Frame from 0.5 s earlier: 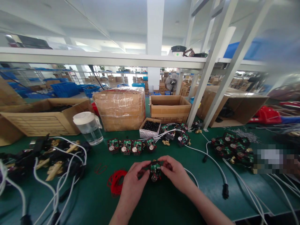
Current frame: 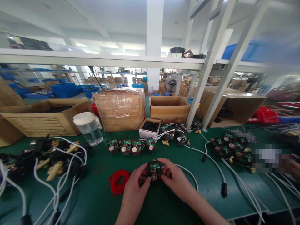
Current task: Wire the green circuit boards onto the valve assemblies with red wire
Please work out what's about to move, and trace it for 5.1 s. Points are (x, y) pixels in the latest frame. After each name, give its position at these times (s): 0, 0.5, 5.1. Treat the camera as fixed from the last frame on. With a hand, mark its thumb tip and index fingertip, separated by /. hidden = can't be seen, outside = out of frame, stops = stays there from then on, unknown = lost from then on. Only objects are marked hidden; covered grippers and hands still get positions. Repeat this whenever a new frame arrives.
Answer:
black valve assembly with green circuit board and white cable: (155, 171) (154, 170) (200, 141)
left hand: (149, 177)/(148, 165) (152, 180)/(149, 166) (116, 205)/(102, 178)

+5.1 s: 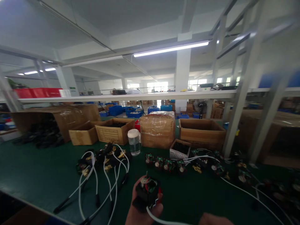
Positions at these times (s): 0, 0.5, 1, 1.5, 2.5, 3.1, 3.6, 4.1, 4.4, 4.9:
black valve assembly with green circuit board and white cable: (147, 193) (188, 195) (184, 201) (186, 206) (187, 194) stops
thin red wire loop: hidden hidden hidden hidden hidden (154, 188) (147, 178) (153, 179) (175, 205) (184, 205)
left hand: (160, 202)/(147, 180) (196, 217)/(186, 186) (175, 207)/(184, 183) (188, 224)/(186, 192) (159, 190)/(160, 194) (154, 185)/(153, 189) (145, 173)/(143, 177) (148, 173)/(148, 173) (162, 191)/(163, 188) (174, 194)/(175, 198)

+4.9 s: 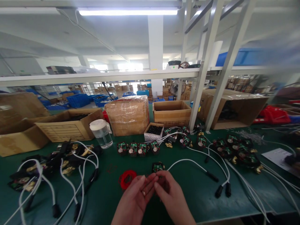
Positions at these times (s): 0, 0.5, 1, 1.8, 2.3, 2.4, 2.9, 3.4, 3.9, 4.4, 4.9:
thin red wire loop: (154, 182) (155, 183) (155, 184) (157, 171) (157, 168) (157, 167) (157, 166) (157, 165) stops
left hand: (145, 177)/(146, 179) (149, 183)/(146, 185) (150, 185)/(148, 188) (152, 170)/(151, 174) (152, 166)/(152, 170) (152, 165)/(152, 168) (152, 165)/(152, 167) (152, 165)/(152, 167) (153, 163)/(153, 165) (154, 163)/(156, 163) (154, 170)/(155, 163)
right hand: (155, 184)/(154, 178) (160, 189)/(156, 182) (159, 189)/(156, 190) (163, 171)/(162, 174) (164, 168)/(162, 170) (165, 167)/(162, 169) (164, 167)/(161, 169) (164, 166)/(161, 166) (164, 164)/(162, 165) (164, 162)/(162, 164) (166, 168)/(163, 163)

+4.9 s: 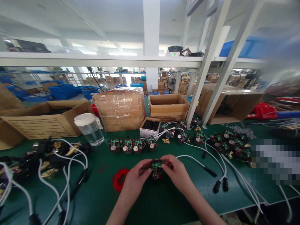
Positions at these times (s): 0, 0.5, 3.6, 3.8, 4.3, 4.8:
black valve assembly with green circuit board and white cable: (157, 169) (157, 169) (157, 162) (157, 162) hidden hidden
left hand: (152, 169)/(153, 160) (153, 178)/(151, 160) (188, 154)/(191, 149) (196, 143)/(198, 131) (197, 137)/(201, 131) (197, 136)/(201, 131)
right hand: (164, 166)/(161, 161) (165, 176)/(161, 169) (206, 148)/(204, 151) (209, 142)/(205, 142) (202, 137)/(199, 137) (201, 137)/(201, 138)

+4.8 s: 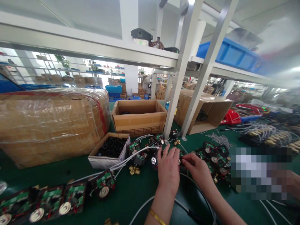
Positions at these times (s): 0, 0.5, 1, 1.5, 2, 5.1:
left hand: (177, 159)/(181, 150) (176, 159)/(181, 151) (175, 157)/(181, 151) (175, 156)/(181, 152) (170, 157)/(171, 143) (163, 168)/(163, 158)
right hand: (182, 160)/(181, 160) (181, 158)/(184, 161) (182, 159)/(181, 159) (182, 158)/(184, 163) (174, 143)/(173, 143) (135, 152)/(138, 155)

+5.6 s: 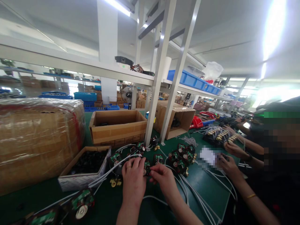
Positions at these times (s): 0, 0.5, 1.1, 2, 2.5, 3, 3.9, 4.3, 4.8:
right hand: (149, 171)/(151, 171) (150, 170)/(150, 169) (149, 172)/(150, 169) (148, 171)/(149, 168) (150, 170)/(149, 171) (151, 170)/(150, 170) (152, 169)/(148, 167) (121, 155)/(118, 157) unknown

